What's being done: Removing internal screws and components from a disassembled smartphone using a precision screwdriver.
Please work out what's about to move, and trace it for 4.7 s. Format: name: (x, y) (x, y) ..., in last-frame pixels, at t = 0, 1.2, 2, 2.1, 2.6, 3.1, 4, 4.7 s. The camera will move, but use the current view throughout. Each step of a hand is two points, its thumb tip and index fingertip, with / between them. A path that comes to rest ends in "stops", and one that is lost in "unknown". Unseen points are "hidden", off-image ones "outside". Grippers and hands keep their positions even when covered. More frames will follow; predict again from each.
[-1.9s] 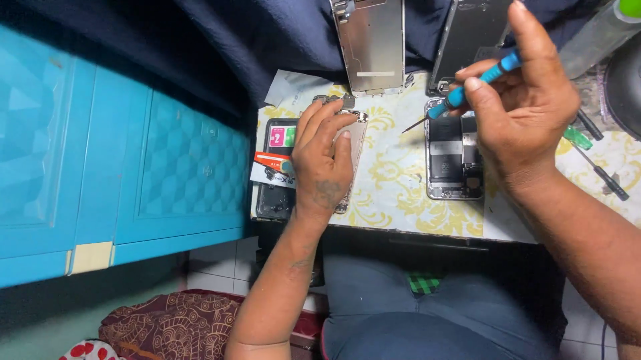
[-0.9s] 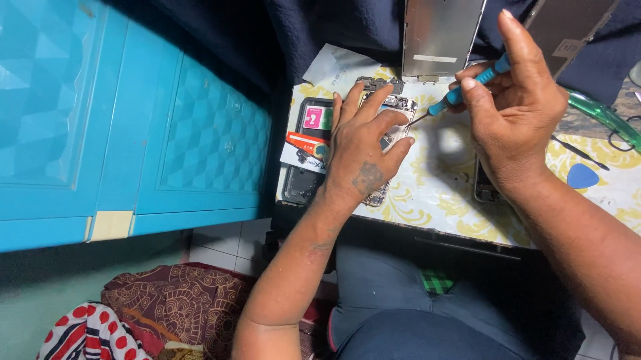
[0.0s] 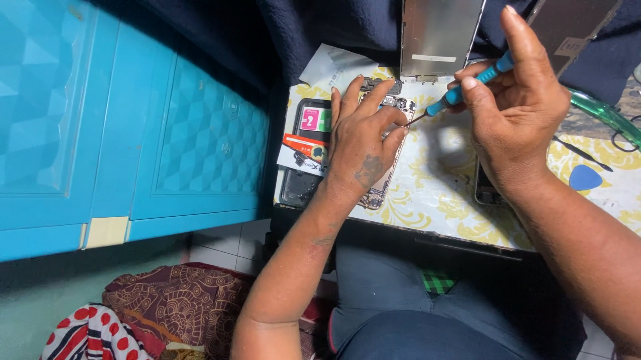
blue precision screwdriver: (459, 93) (498, 84) (620, 92) (627, 91) (625, 78) (605, 84) (600, 76) (562, 87)
left hand: (404, 130)/(402, 128) (399, 118)/(407, 116) (516, 143)/(534, 121) (518, 145)/(525, 116) (522, 147)/(521, 114) (521, 149)/(520, 112) stops
right hand: (467, 73)/(507, 15) (512, 63)/outside (640, 74)/outside (640, 76)/outside (629, 66)/outside (623, 64)/outside (595, 68)/(640, 11) (562, 92)/(552, 61)

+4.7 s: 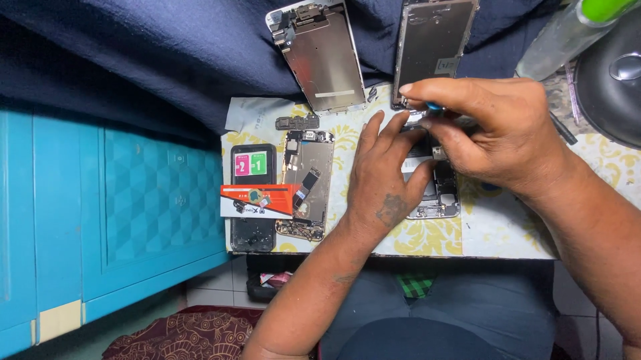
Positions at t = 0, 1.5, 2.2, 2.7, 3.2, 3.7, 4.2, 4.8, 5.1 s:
blue precision screwdriver: (432, 111) (478, 102) (473, 103) (471, 104) (431, 115) hidden hidden hidden hidden
left hand: (428, 163)/(422, 129) (434, 175)/(423, 149) (435, 179)/(423, 132) stops
right hand: (436, 114)/(415, 92) (481, 89)/(501, 46) (479, 89)/(496, 46) (480, 87)/(493, 48) (448, 105)/(416, 87) (447, 108)/(413, 96) (441, 98)/(423, 91) (446, 108)/(420, 95) (445, 103)/(419, 96)

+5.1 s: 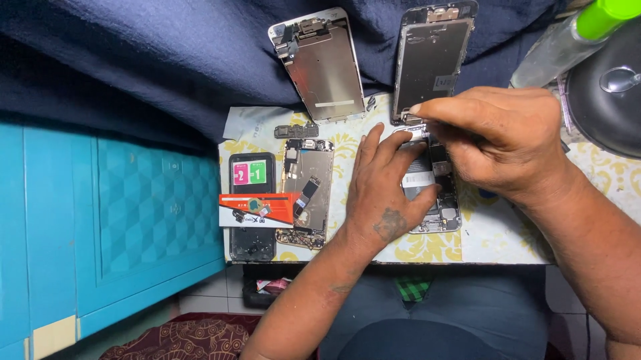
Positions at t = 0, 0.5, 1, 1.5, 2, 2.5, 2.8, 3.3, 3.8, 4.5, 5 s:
blue precision screwdriver: hidden hidden hidden (451, 116) (454, 116) (464, 106) (465, 109) (449, 125) (448, 126) (448, 128) (451, 122)
right hand: (446, 117)/(421, 111) (453, 119)/(419, 113) (463, 120)/(429, 93) (446, 121)/(440, 87) (456, 109)/(445, 79) (474, 93)/(492, 24) (469, 91)/(481, 41) (455, 123)/(438, 98) (434, 130)/(419, 125) (467, 131)/(432, 94) (459, 125)/(443, 81)

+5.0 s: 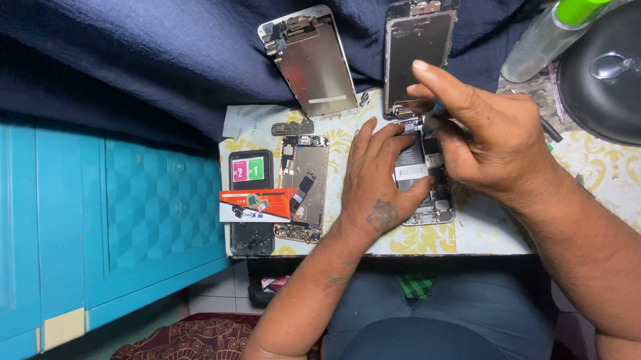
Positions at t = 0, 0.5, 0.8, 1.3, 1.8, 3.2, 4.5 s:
blue precision screwdriver: (436, 111) (443, 107) (467, 99) (475, 96) (471, 98) hidden hidden
left hand: (424, 180)/(412, 138) (427, 180)/(412, 140) (428, 180)/(410, 139) (423, 172)/(413, 151) (413, 159)/(410, 157) (315, 174)/(317, 174) (307, 161)/(313, 148)
right hand: (445, 115)/(424, 70) (451, 106)/(446, 51) (464, 89)/(513, 2) (480, 75)/outside (476, 82)/outside (466, 99)/(491, 31) (478, 98)/(516, 28)

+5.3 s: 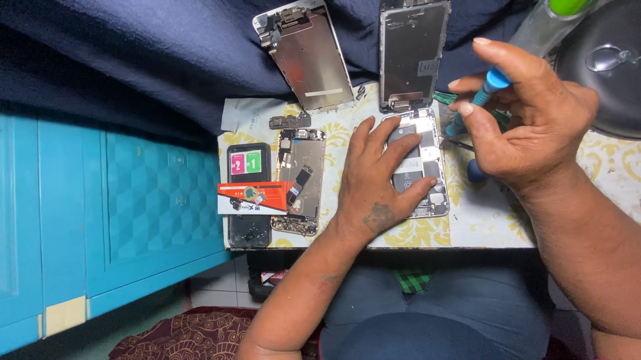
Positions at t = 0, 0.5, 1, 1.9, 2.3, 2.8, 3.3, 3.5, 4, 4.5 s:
blue precision screwdriver: (473, 107) (469, 110) (468, 107) (476, 104) (486, 106) (486, 113) (474, 118) (476, 117) (476, 111) (468, 115)
left hand: (430, 179)/(416, 138) (429, 183)/(420, 138) (407, 160)/(394, 117) (407, 77)/(396, 57) (404, 76)/(397, 62) (401, 77)/(394, 62) (399, 77)/(394, 64) (399, 78)/(394, 64) (403, 79)/(389, 56) (402, 84)/(389, 54)
right hand: (468, 93)/(480, 48) (465, 94)/(470, 56) (462, 93)/(469, 53) (470, 95)/(492, 38) (482, 91)/(522, 29) (482, 101)/(509, 54) (473, 103)/(479, 77) (474, 101)/(481, 74) (473, 97)/(481, 64) (467, 105)/(468, 77)

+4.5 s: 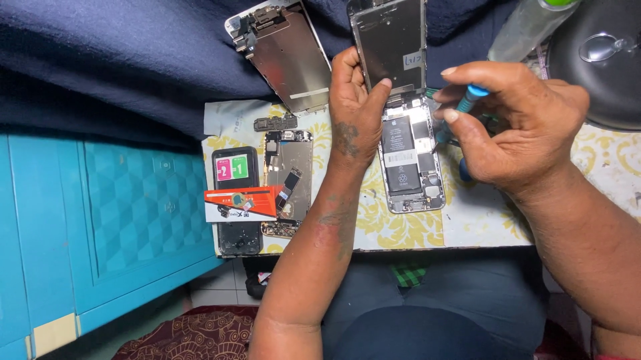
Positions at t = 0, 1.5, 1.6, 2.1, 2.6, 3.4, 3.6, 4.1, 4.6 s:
blue precision screwdriver: (456, 115) hidden hidden hidden (441, 139) (436, 142) (435, 143) (431, 145) (439, 133)
left hand: (388, 81)/(373, 50) (392, 79)/(358, 34) (393, 79)/(353, 31) (393, 122)/(370, 68) (406, 155)/(423, 132) (406, 152)/(423, 136) (398, 155)/(419, 133) (401, 154)/(415, 127) (401, 154)/(420, 132)
right hand: (454, 104)/(454, 75) (434, 137)/(417, 135) (434, 136)/(416, 132) (421, 139)/(421, 134) (434, 134)/(423, 125) (436, 136)/(420, 132) (464, 136)/(415, 117) (425, 143)/(415, 135) (450, 135)/(417, 99)

